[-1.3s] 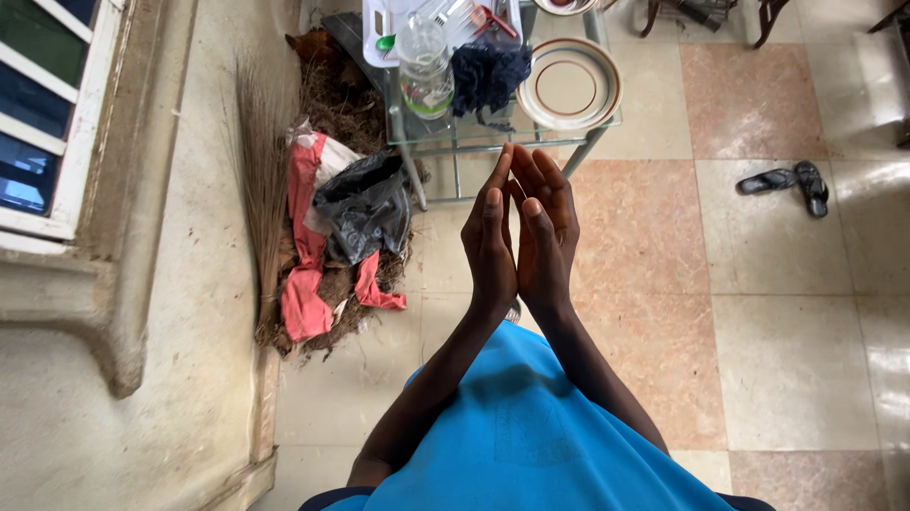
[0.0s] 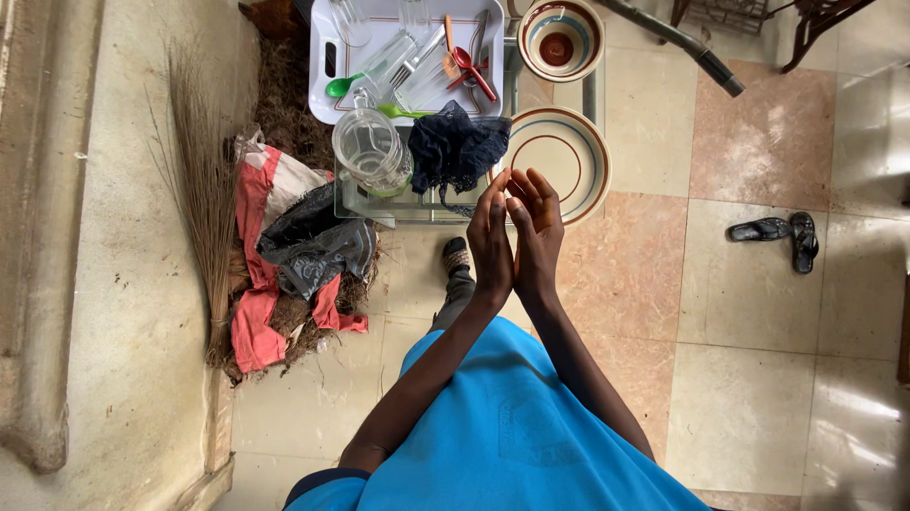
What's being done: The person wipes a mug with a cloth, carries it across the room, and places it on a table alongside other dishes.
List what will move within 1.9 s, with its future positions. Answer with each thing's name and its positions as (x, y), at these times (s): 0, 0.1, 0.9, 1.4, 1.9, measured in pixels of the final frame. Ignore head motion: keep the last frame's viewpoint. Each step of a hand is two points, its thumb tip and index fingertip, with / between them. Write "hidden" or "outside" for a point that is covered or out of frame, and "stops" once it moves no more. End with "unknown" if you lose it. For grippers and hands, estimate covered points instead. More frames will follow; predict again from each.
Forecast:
dark navy cloth: (456, 148) (456, 148) (453, 134) (472, 169) (465, 166)
left hand: (497, 196)/(504, 173) (491, 175)/(497, 157) (474, 114)/(421, 110) (465, 177)/(466, 182) (430, 202)/(414, 197)
right hand: (513, 202)/(529, 170) (505, 182)/(519, 156) (456, 159)/(485, 122) (462, 191)/(468, 148) (465, 180)/(463, 159)

